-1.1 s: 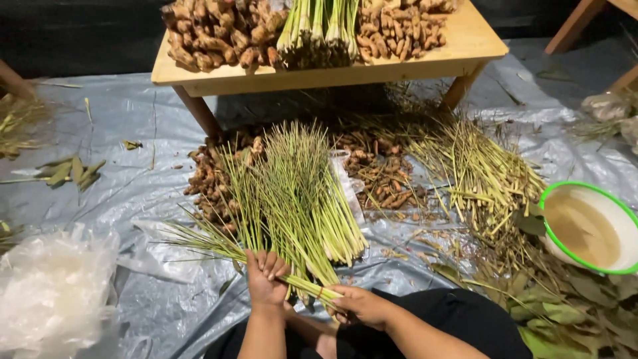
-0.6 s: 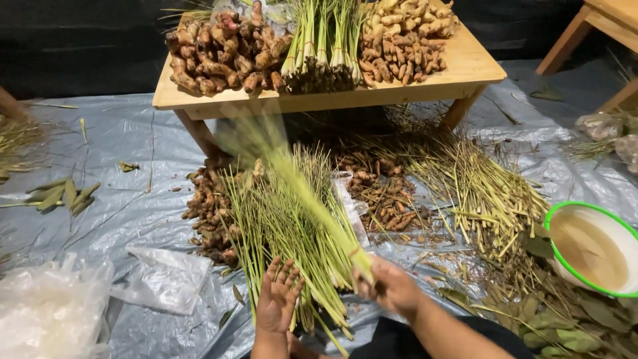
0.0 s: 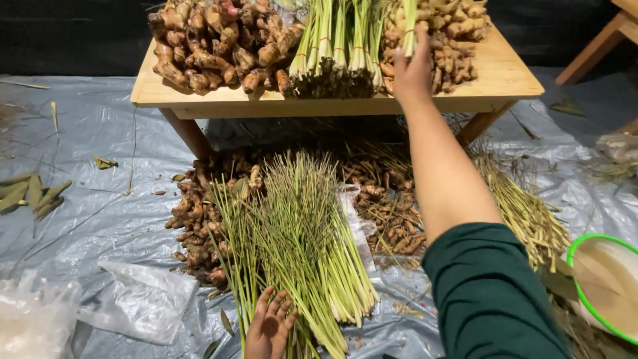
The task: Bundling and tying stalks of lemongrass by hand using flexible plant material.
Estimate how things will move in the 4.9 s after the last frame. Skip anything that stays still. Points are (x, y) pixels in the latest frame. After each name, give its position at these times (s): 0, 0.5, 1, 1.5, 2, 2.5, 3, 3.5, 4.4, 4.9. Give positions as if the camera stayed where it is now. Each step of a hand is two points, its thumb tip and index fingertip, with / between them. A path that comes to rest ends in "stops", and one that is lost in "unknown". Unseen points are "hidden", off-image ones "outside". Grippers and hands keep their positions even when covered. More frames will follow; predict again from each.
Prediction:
tied lemongrass bundle: (410, 18) (378, 45) hidden hidden hidden hidden hidden hidden hidden hidden
small bunch of lemongrass stalks: hidden hidden hidden (305, 293) (298, 293) (299, 291) (293, 306) (278, 345) outside outside
left hand: (261, 304)/(271, 287) (263, 300)/(272, 285) (260, 283)/(272, 301) (229, 317)/(228, 310) (245, 314)/(244, 311) (264, 314)/(264, 310) (270, 318)/(270, 316) outside/(370, 341) outside outside
right hand: (402, 51)/(418, 24) (385, 107)/(392, 82) (397, 300)/(393, 285) (348, 343)/(350, 324) (337, 341)/(334, 314) (334, 322)/(340, 317) (331, 334)/(339, 323) outside/(363, 356) outside outside/(363, 352)

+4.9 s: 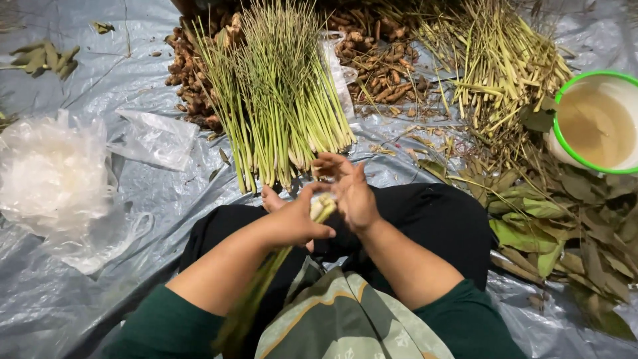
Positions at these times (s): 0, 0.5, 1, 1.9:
small bunch of lemongrass stalks: (276, 259) (290, 258) (284, 252) (271, 241)
left hand: (332, 235)/(322, 191) (322, 218)/(320, 220) (312, 206)/(312, 215) (315, 224)/(314, 224)
right hand: (368, 159)/(320, 151) (308, 200)/(313, 184) (312, 193)/(313, 189) (305, 210)/(301, 196)

